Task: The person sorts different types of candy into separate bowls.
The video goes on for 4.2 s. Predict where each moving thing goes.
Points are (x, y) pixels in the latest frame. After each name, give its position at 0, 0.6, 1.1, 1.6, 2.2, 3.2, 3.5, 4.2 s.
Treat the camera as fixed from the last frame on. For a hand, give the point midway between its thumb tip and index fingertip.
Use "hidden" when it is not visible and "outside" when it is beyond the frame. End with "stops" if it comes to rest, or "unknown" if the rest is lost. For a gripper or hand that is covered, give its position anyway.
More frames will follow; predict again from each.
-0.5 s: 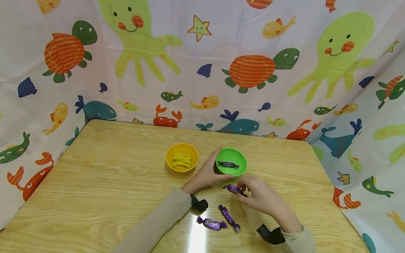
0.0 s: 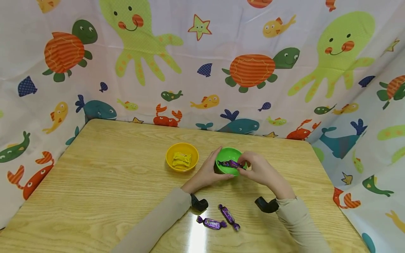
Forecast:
purple wrapped candy: (228, 216) (228, 216) (228, 216) (228, 216) (228, 216) (229, 211) (231, 203) (231, 161)
right hand: (238, 168) (234, 168) (234, 166) (236, 177) (233, 215) (236, 212) (238, 204) (237, 163)

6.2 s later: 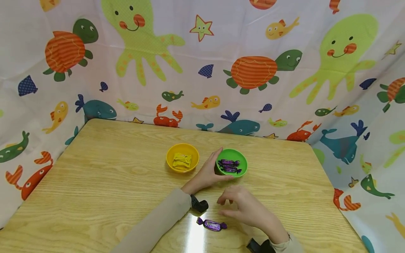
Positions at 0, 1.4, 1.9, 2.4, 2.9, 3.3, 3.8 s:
purple wrapped candy: (212, 225) (212, 224) (218, 214) (226, 185) (232, 165) (229, 168) (229, 169)
right hand: (220, 207) (220, 223) (226, 214) (233, 186) (237, 166) (235, 169) (235, 170)

